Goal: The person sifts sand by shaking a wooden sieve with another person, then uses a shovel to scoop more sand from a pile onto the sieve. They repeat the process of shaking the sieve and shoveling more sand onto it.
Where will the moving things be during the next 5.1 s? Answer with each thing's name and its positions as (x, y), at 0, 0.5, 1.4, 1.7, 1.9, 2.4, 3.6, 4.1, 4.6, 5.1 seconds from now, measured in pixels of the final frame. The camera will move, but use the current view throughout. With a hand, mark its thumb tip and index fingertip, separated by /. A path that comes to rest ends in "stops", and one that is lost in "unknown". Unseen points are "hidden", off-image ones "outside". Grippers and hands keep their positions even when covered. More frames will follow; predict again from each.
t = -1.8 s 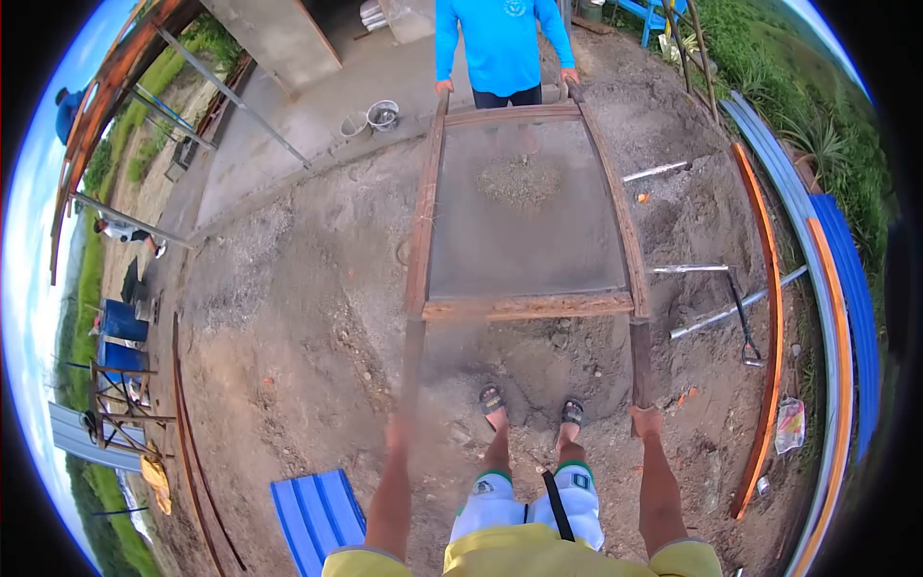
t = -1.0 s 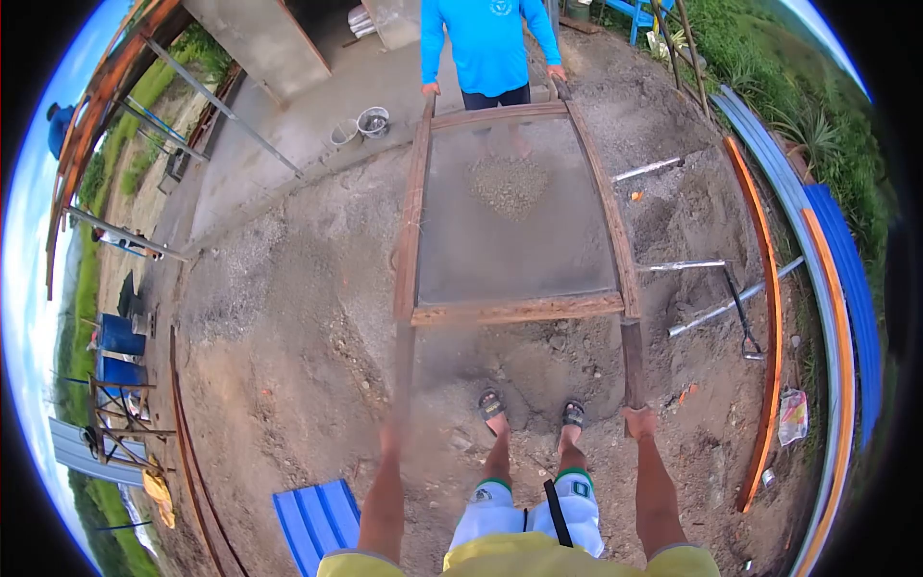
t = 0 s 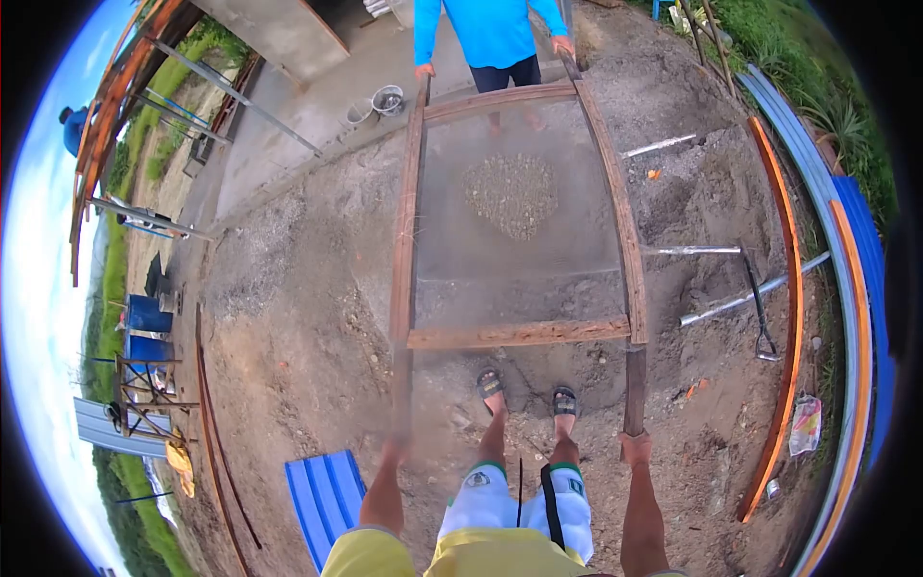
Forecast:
wooden-framed mesh sieve: (516, 212) (544, 194) (348, 217) (454, 202) (461, 200) (556, 206) (550, 207) (512, 210) (587, 219) (648, 228)
left hand: (409, 444)/(402, 447) (470, 417)/(453, 417) (279, 402)/(272, 399) (395, 418)/(386, 412) (391, 412)/(376, 403) (499, 442)/(480, 433) (512, 409)/(505, 405) (449, 412)/(440, 404) (506, 415)/(491, 405) (558, 432)/(546, 424)
right hand: (621, 433)/(631, 431) (692, 392)/(700, 394) (466, 439)/(479, 433) (579, 418)/(601, 412) (588, 415)/(607, 411) (723, 397)/(734, 388) (710, 390)/(728, 376) (648, 412)/(666, 405) (702, 420)/(722, 414) (748, 439)/(762, 434)

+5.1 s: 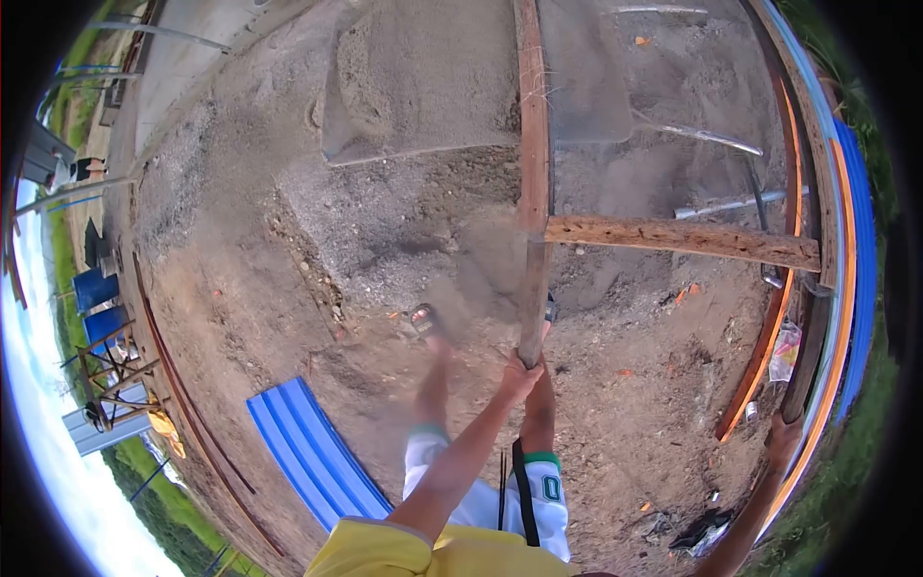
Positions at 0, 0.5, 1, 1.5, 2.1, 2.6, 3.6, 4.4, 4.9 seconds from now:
wooden-framed mesh sieve: (678, 94) (649, 69) (440, 71) (493, 83) (478, 34) stops
shovel with black D-handle: (757, 199) (757, 199) (757, 199) (757, 199) (757, 199) (765, 204) (762, 211) (763, 217) (743, 205)
left hand: (542, 366)/(523, 351) (498, 403)/(473, 382) (347, 330)/(333, 326) (349, 335)/(321, 322) (693, 396)/(670, 372) (763, 243)/(754, 239) (762, 204)/(754, 205) (771, 210)/(762, 211) (760, 167)/(748, 165)
right hand: (780, 414)/(792, 407) (777, 422)/(790, 413) (593, 319)/(618, 315) (594, 324)/(616, 313) (758, 351)/(754, 346) (771, 277)/(764, 277) (772, 273)/(773, 276) (776, 284)/(775, 285) (780, 281)/(778, 284)

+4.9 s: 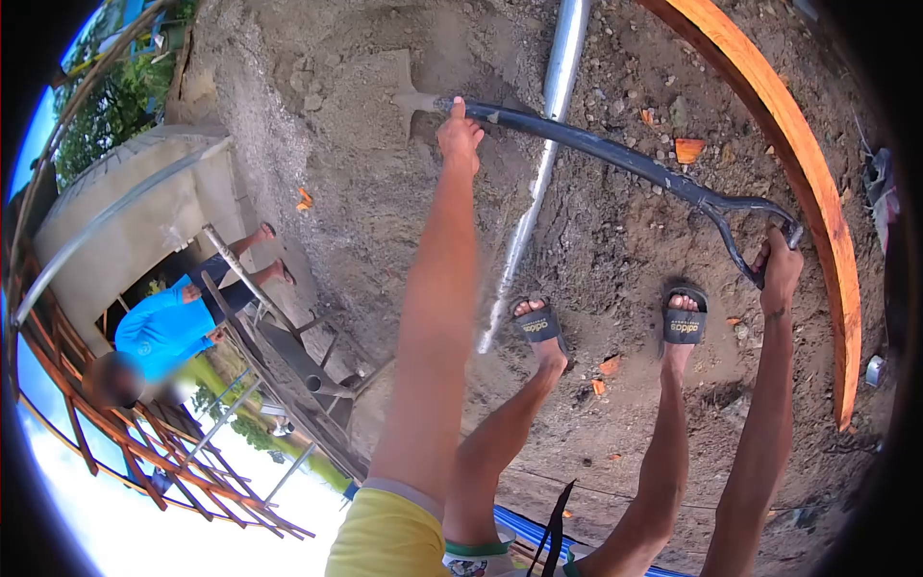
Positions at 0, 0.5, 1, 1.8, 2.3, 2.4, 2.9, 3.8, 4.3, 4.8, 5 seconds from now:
shovel with black D-handle: (570, 138) (566, 187) (596, 529) (443, 575) (354, 496) (351, 493) (312, 504) (479, 398) (443, 289) (452, 420) (364, 463)
left hand: (457, 102)/(461, 116) (481, 141)/(484, 145) (554, 507)/(547, 493) outside (328, 486)/(332, 484) (323, 483)/(327, 485) (269, 525)/(273, 522) (451, 329)/(458, 335) (407, 231)/(410, 239) (432, 430)/(431, 420) (330, 513)/(339, 507)
right hand: (770, 226)/(767, 243) (792, 311)/(786, 326) unknown

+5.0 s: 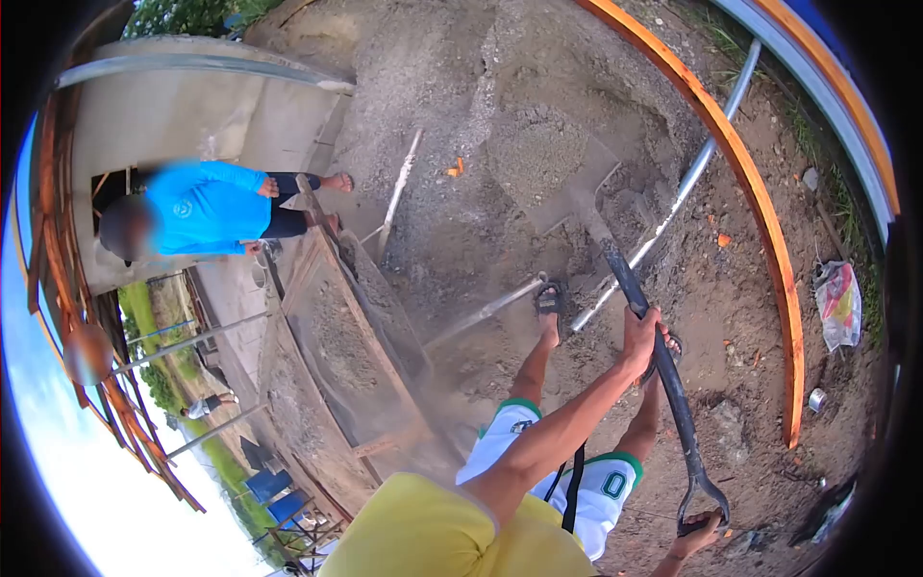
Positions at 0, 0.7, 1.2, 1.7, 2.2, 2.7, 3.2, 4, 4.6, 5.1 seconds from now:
shovel with black D-handle: (637, 303) (421, 390) (606, 339) (604, 337) (583, 279) (576, 289) stops
left hand: (657, 307)/(651, 311) (373, 362)/(381, 363) (625, 353)/(619, 351) (609, 307)/(606, 312) (568, 297)/(560, 298) (483, 528)/(486, 528) outside/(514, 575) outside (382, 501)/(381, 496) (381, 499)/(383, 501)
right hand: (719, 510)/(706, 517) (568, 468)/(584, 464) (681, 553)/(668, 560) (658, 450)/(653, 457) (637, 371)/(634, 373) (740, 500)/(737, 501) (652, 548)/(655, 545) outside (463, 489)/(479, 477) (460, 493)/(475, 491)

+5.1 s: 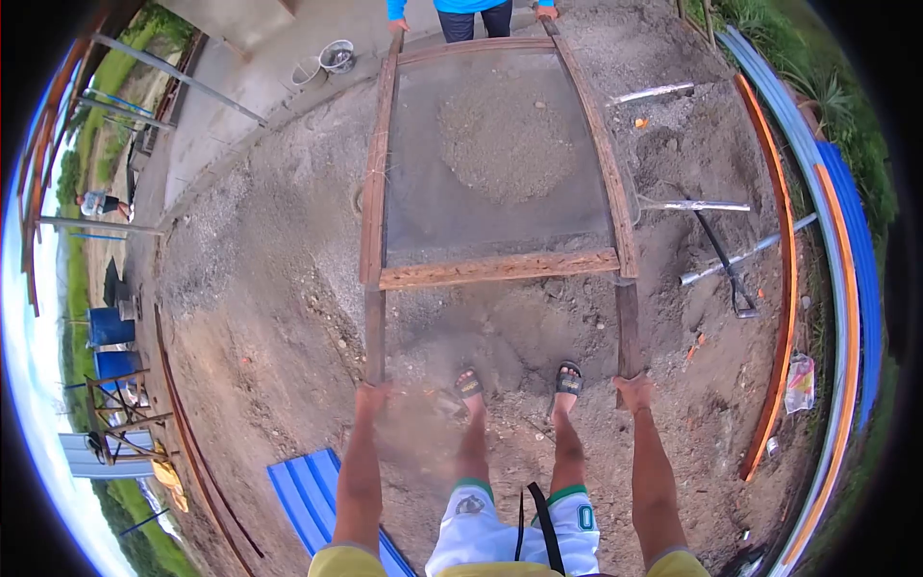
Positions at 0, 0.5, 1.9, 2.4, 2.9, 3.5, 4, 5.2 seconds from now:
wooden-framed mesh sieve: (495, 156) (510, 201) (507, 191) (496, 120) (508, 194) (508, 202) (501, 116) (501, 193)
left hand: (390, 385)/(386, 392) (407, 468)/(401, 469) (392, 454)/(386, 454) (354, 387)/(346, 390) (394, 468)/(389, 468) (395, 478)/(388, 475) (360, 391)/(351, 394) (394, 468)/(388, 467)
right hand: (615, 379)/(631, 380) (639, 462)/(647, 461) (635, 454)/(645, 452) (651, 386)/(664, 389) (637, 466)/(646, 462) (633, 475)/(643, 470) (659, 392)/(672, 393) (630, 463)/(636, 461)

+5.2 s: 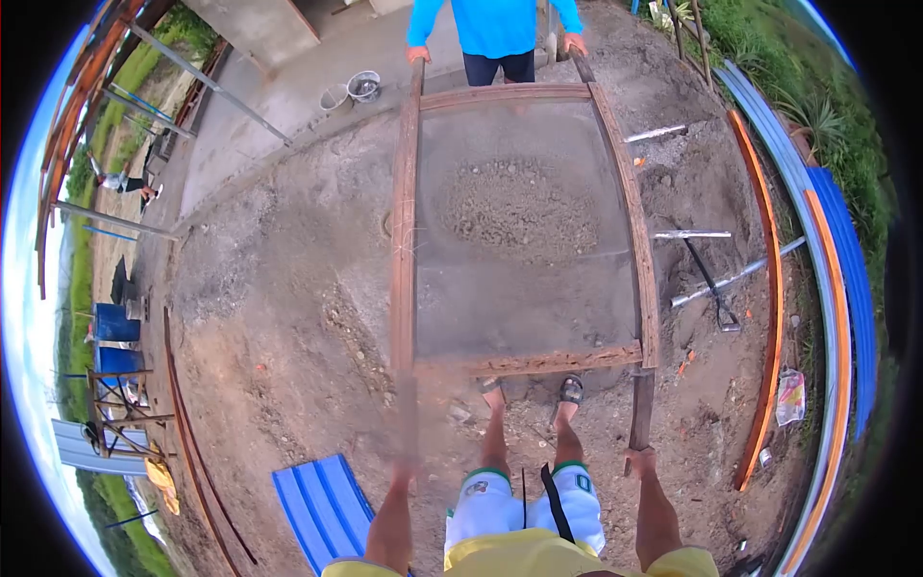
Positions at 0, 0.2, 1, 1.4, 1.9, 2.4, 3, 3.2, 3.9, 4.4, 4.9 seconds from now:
wooden-framed mesh sieve: (519, 224) (522, 169) (525, 167) (525, 235) (527, 182) (515, 185) (520, 229) (519, 168) (522, 195) (523, 232) (512, 163)
left hand: (418, 458)/(412, 458) (401, 382)/(391, 388) (400, 378)/(388, 383) (419, 475)/(412, 475) (403, 402)/(393, 406) (407, 402)/(397, 405) (417, 469)/(410, 468) (400, 387)/(390, 392) (413, 415)/(404, 418) (422, 469)/(407, 466) (407, 382)/(394, 384)
right hand: (626, 449)/(631, 448) (638, 383)/(647, 385) (636, 379)/(648, 383) (624, 467)/(631, 464) (639, 398)/(650, 402) (630, 396)/(640, 399) (623, 454)/(629, 453) (631, 381)/(641, 384) (632, 404)/(641, 405) (630, 458)/(635, 456) (645, 373)/(655, 377)

